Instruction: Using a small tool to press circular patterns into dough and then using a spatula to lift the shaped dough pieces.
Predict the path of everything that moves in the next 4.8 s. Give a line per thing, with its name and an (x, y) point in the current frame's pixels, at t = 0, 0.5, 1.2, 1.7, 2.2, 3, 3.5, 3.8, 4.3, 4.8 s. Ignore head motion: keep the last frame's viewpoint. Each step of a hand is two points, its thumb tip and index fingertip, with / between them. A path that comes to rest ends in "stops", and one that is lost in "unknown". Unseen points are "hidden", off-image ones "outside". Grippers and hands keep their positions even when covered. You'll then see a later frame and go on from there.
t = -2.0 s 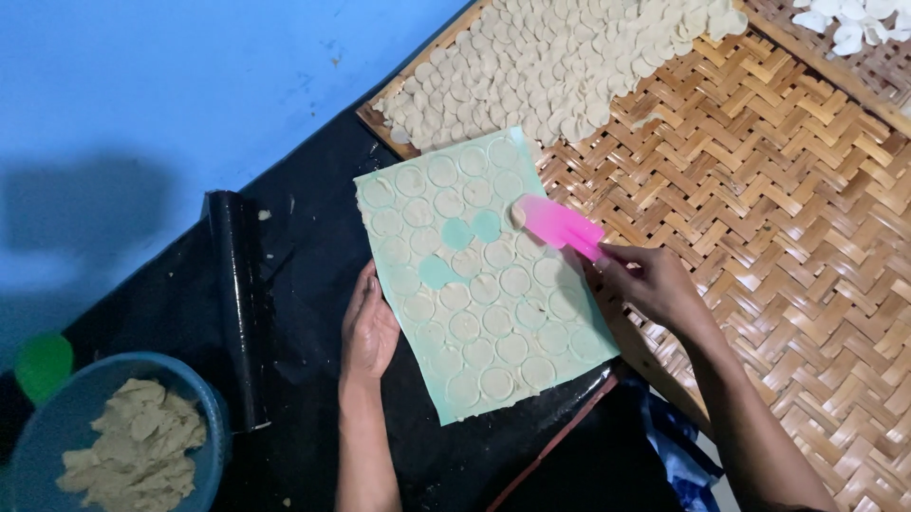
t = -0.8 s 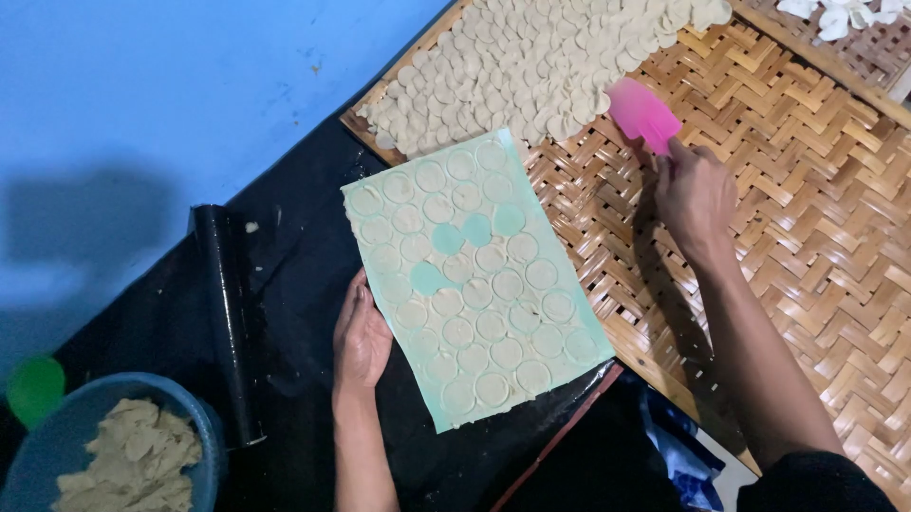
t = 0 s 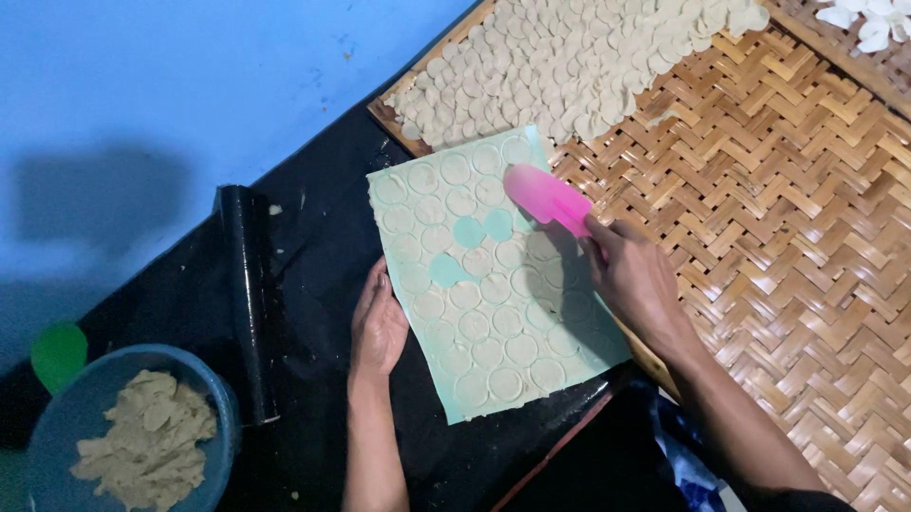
pink spatula: (549, 199) (546, 198) (577, 167) (684, 118) (698, 113) (577, 200) (562, 198) (593, 171) (685, 109) (701, 109)
round dough piece: (490, 192) (488, 196) (536, 140) (656, 91) hidden hidden hidden hidden hidden hidden
round dough piece: hidden hidden (525, 182) (529, 184) (527, 184) (525, 187) (525, 182) (549, 149) (660, 78) hidden
right hand: (583, 241)/(585, 221) (579, 235)/(581, 223) (609, 216)/(604, 208) (694, 163)/(704, 153) (709, 177)/(726, 139) (611, 243)/(611, 228) (602, 240)/(600, 226) (628, 223)/(622, 211) (698, 158)/(695, 149) (715, 156)/(722, 136)

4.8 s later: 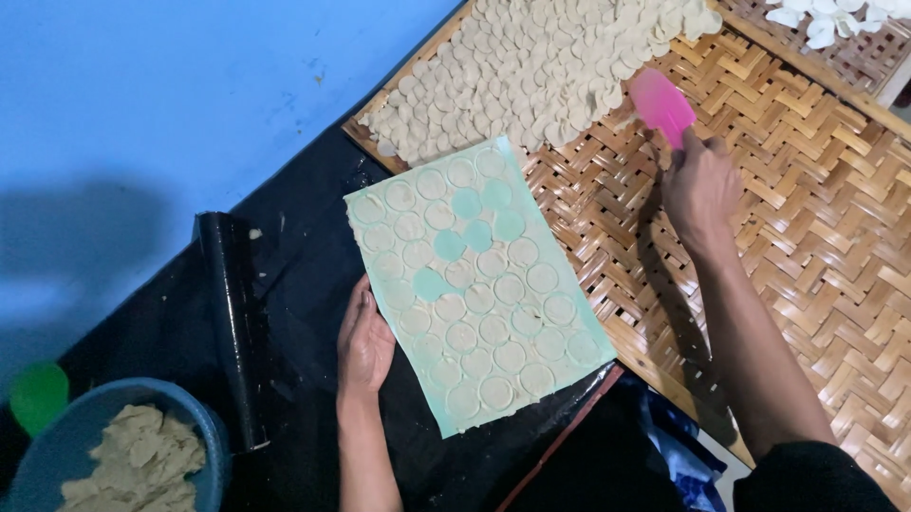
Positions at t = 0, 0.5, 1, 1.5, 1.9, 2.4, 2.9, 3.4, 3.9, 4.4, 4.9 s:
pink spatula: (663, 107) (583, 165) (572, 173) (568, 179) (562, 183) (551, 195) (591, 167) (670, 103) (671, 102) (572, 193) (564, 198)
mint green sheet with stamped dough: (480, 286) (487, 279) (502, 278) (499, 284) (500, 293) (504, 286) (501, 286) (499, 287) (501, 287) (505, 279) (506, 282)
round dough piece: (490, 164) (504, 159) (520, 161) (515, 169) (515, 174) (513, 174) (557, 135) (645, 74) hidden hidden hidden
round dough piece: (460, 174) (475, 165) (489, 168) (487, 176) (489, 183) (489, 180) (494, 180) (493, 180) (495, 181) (508, 174) (508, 176)
round dough piece: (430, 183) (446, 175) (461, 177) (458, 185) (460, 192) (462, 190) (464, 188) (463, 189) (466, 190) (478, 179) (479, 182)
round dough piece: (438, 215) (451, 206) (467, 208) (464, 213) (466, 220) (468, 219) (469, 217) (469, 218) (470, 219) (479, 209) (481, 211)
round dough piece: (408, 225) (421, 215) (438, 215) (435, 222) (438, 229) (440, 228) (441, 225) (439, 226) (440, 226) (449, 215) (450, 217)
round dough piece: (417, 253) (429, 246) (444, 244) (442, 251) (444, 257) (447, 257) (446, 252) (445, 254) (446, 253) (452, 245) (452, 246)
round dough piece: (400, 195) (413, 184) (432, 186) (428, 191) (431, 200) (431, 201) (435, 196) (433, 198) (435, 198) (446, 185) (447, 186)
left hand: (365, 292)/(380, 263) (372, 274)/(391, 252) (389, 274)/(406, 251) (386, 278)/(403, 257) (389, 285)/(405, 263) (396, 278)/(411, 255) (393, 275)/(407, 254) (388, 274)/(406, 254) (388, 275)/(406, 255) (381, 260)/(409, 239) (380, 258)/(410, 237)
right hand: (681, 152)/(685, 131) (613, 221)/(616, 199) (597, 222)/(601, 201) (596, 224)/(594, 202) (591, 225)/(591, 205) (585, 235)/(579, 224) (625, 215)/(611, 205) (683, 153)/(690, 139) (687, 145)/(694, 130) (602, 244)/(605, 219) (590, 246)/(591, 226)

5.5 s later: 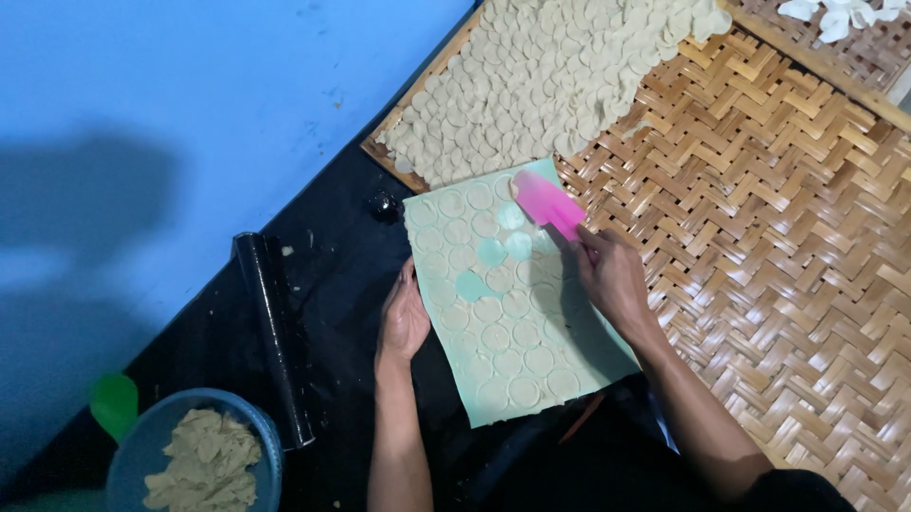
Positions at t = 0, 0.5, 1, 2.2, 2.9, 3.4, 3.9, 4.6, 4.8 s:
pink spatula: (549, 203) (544, 210) (678, 111) (541, 197) (521, 199) (514, 208) (510, 208) (694, 91) (688, 90)
round dough piece: (508, 188) (502, 186) (651, 82) hidden hidden hidden hidden hidden hidden
round dough piece: (480, 196) (477, 194) (476, 195) (469, 193) (468, 196) (469, 199) (467, 195) (671, 61) (659, 65)
right hand: (578, 247)/(579, 229) (578, 252)/(569, 242) (687, 158)/(694, 146) (574, 244)/(573, 221) (557, 248)/(554, 223) (550, 247)/(546, 227) (550, 247)/(547, 229) (700, 135)/(713, 122) (693, 129)/(703, 116)

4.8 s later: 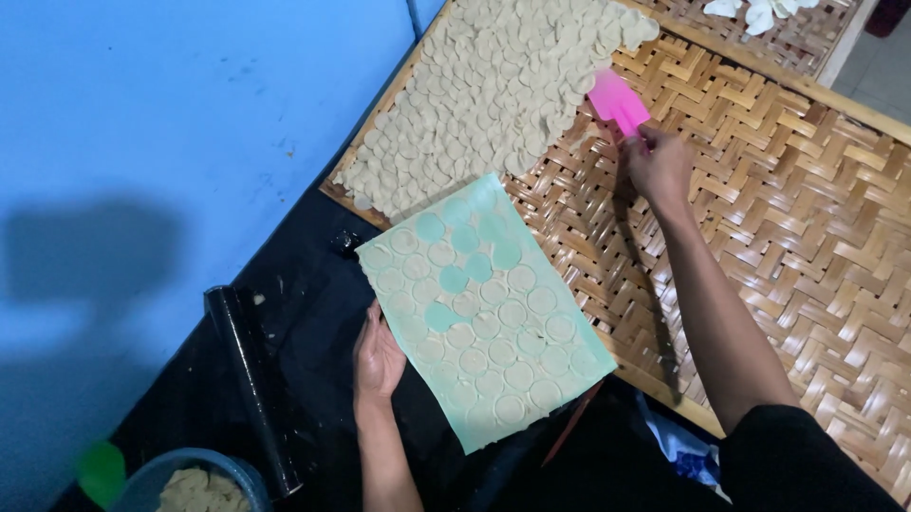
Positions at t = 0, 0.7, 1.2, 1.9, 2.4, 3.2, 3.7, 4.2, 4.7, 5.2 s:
pink spatula: (619, 104) (524, 170) (482, 243) (478, 254) (571, 159) (641, 86) (475, 234) (452, 258) stops
round dough piece: (441, 253) (438, 248) (437, 251) (436, 250) (551, 129) hidden hidden hidden hidden hidden
right hand: (630, 139)/(638, 126) (565, 217)/(561, 196) (523, 276)/(517, 255) (520, 284)/(515, 265) (594, 200)/(597, 185) (659, 137)/(659, 113) (520, 273)/(513, 254) (503, 290)/(490, 266) (496, 283)/(488, 266) (503, 289)/(493, 277)

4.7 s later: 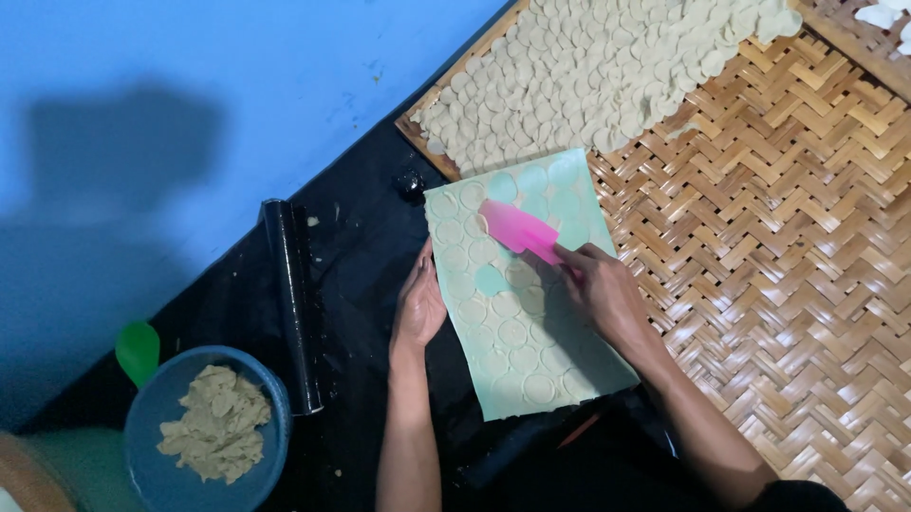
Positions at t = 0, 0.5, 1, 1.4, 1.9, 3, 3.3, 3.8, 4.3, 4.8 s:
pink spatula: (520, 230) (521, 230) (747, 108) (767, 88) (766, 67) (538, 256) (517, 270) (523, 265) (551, 245) (523, 250)
round dough piece: (477, 225) (477, 213) (722, 75) (741, 54) hidden hidden hidden hidden hidden hidden
right hand: (563, 266)/(558, 247) (567, 274)/(558, 260) (746, 166)/(756, 149) (767, 131)/(778, 121) (769, 142)/(781, 116) (588, 319)/(573, 280) (581, 329)/(557, 286) (579, 325)/(562, 284) (589, 310)/(585, 270) (557, 297)/(552, 270)

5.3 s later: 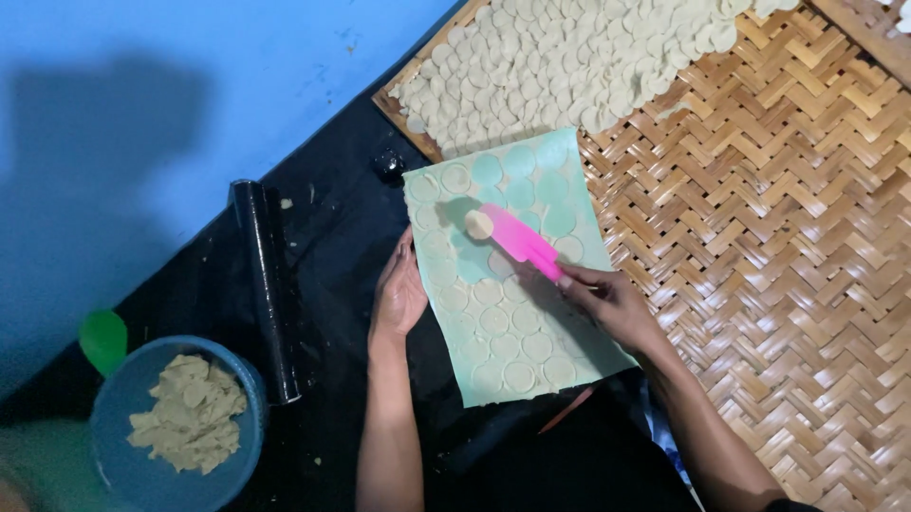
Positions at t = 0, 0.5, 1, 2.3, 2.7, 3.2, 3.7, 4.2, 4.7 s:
pink spatula: (521, 242) (735, 101) (776, 53) (507, 189) (508, 186) (503, 192) (496, 192) (581, 148) (792, 48)
round dough piece: (478, 223) (718, 68) (747, 26) hidden hidden hidden hidden hidden hidden
round dough piece: (455, 178) (457, 180) (460, 182) (456, 176) (458, 174) (455, 178) (458, 176) (555, 111) (770, 7)
right hand: (564, 286)/(555, 267) (730, 163)/(738, 147) (772, 99)/(783, 88) (545, 249)/(540, 210) (545, 245)/(541, 208) (552, 250)/(538, 209) (534, 237)/(531, 214) (605, 206)/(600, 189) (785, 106)/(799, 91)

